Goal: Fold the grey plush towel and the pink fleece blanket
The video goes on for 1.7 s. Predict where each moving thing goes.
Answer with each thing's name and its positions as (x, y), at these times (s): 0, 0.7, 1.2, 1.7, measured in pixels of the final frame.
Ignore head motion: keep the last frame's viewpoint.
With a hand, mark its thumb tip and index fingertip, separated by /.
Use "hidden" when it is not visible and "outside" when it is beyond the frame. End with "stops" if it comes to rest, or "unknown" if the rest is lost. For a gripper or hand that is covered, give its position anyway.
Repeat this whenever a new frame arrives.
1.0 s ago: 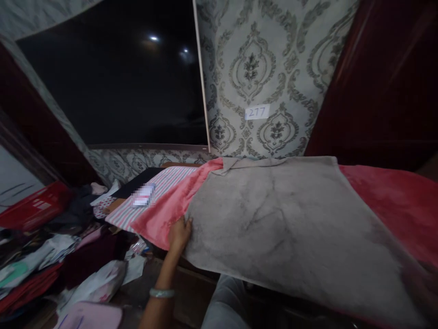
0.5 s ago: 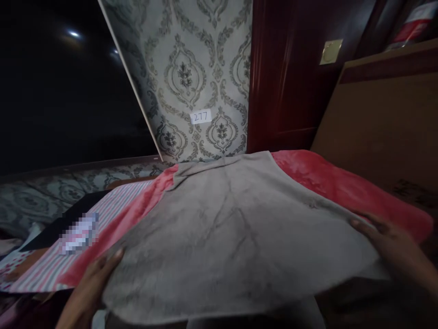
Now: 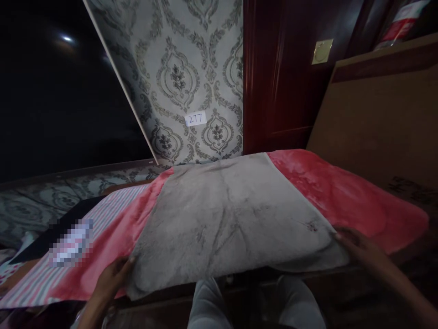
grey plush towel: (226, 208) (229, 214) (227, 215) (228, 218)
left hand: (140, 259)/(133, 263) (145, 226)/(146, 232) (144, 236)/(141, 243) (141, 226)/(142, 229)
right hand: (334, 231)/(332, 229) (325, 208)/(318, 203) (324, 217)/(321, 214) (313, 209)/(309, 203)

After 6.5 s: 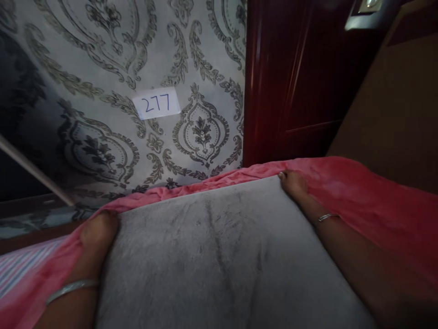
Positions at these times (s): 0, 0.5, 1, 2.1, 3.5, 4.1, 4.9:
grey plush towel: (219, 292) (224, 296) (224, 296) (232, 299) (235, 304) (232, 302) (230, 301)
right hand: (281, 174)/(282, 175) (239, 201)/(232, 190) (276, 178)/(277, 173) unknown

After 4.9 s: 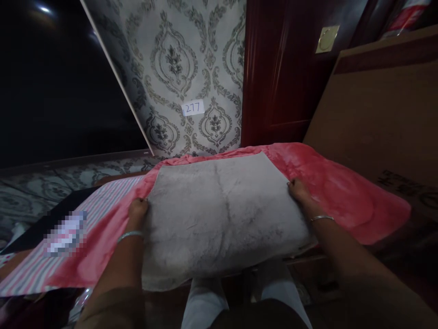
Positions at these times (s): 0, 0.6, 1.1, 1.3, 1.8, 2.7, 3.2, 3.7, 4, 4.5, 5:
left hand: (146, 200)/(145, 203) (138, 225)/(134, 231) (137, 225)/(132, 230) (137, 227)/(132, 229) (118, 260)/(117, 266) (122, 260)/(117, 262) (180, 216)/(174, 203) (203, 209)/(199, 197) (167, 205)/(162, 198) (212, 189)/(210, 181) (176, 184)/(170, 180)
right hand: (288, 183)/(288, 185) (307, 203)/(311, 207) (307, 202)/(311, 205) (311, 205)/(313, 206) (324, 235)/(327, 237) (329, 235)/(333, 235) (257, 208)/(256, 194) (232, 206)/(231, 195) (279, 194)/(280, 185) (228, 191)/(226, 182) (266, 177)/(269, 172)

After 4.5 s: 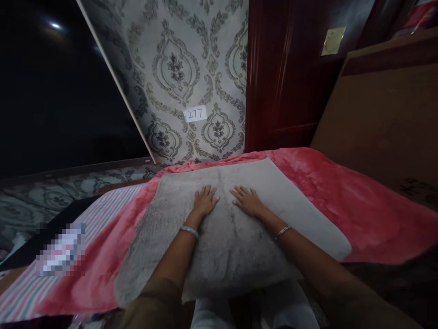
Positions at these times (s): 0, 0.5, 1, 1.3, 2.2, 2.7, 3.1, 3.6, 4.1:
left hand: (217, 197)/(215, 189) (179, 192)/(172, 188) (178, 194)/(172, 188) (178, 193)/(172, 188) (177, 193)/(173, 188) (178, 192)/(173, 188) (195, 191)/(193, 184) (181, 181)/(179, 176) (179, 182)/(176, 179)
right hand: (234, 199)/(232, 190) (274, 184)/(277, 178) (215, 192)/(214, 184) (248, 180)/(250, 174) (231, 173)/(233, 168) (249, 173)/(252, 168) (240, 181)/(241, 175) stops

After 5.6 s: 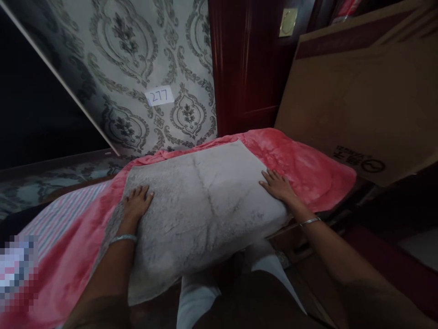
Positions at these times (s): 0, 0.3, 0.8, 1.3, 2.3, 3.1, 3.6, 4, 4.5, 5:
left hand: (151, 193)/(147, 187) (153, 201)/(149, 197) (190, 233)/(187, 215) (137, 244)/(129, 231) (132, 245)/(124, 235) (129, 240)/(121, 234) (185, 217)/(181, 203) (185, 218)/(183, 205) (184, 218)/(182, 206) (179, 219)/(182, 213)
right hand: (260, 181)/(262, 172) (261, 180)/(262, 172) (228, 215)/(226, 200) (271, 196)/(270, 186) (271, 197)/(270, 186) (268, 199)/(265, 190) (221, 217)/(214, 205) (230, 199)/(228, 187) (235, 195)/(234, 184) (238, 195)/(236, 187)

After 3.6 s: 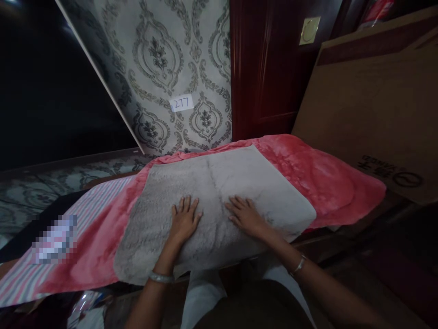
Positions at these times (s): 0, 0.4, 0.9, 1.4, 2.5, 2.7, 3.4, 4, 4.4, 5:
left hand: (197, 212)/(194, 199) (197, 214)/(196, 201) (196, 213)/(195, 202) (191, 213)/(194, 209) (182, 215)/(185, 217) (165, 219)/(168, 219) (155, 224)/(152, 219) (154, 230)/(153, 222) unknown
right hand: (231, 216)/(225, 205) (241, 200)/(239, 189) (246, 197)/(245, 186) (249, 197)/(247, 189) (253, 197)/(250, 190) (261, 195)/(257, 189) (220, 174)/(216, 170) (208, 161)/(206, 159) (207, 159)/(206, 158) (213, 146)/(216, 146)

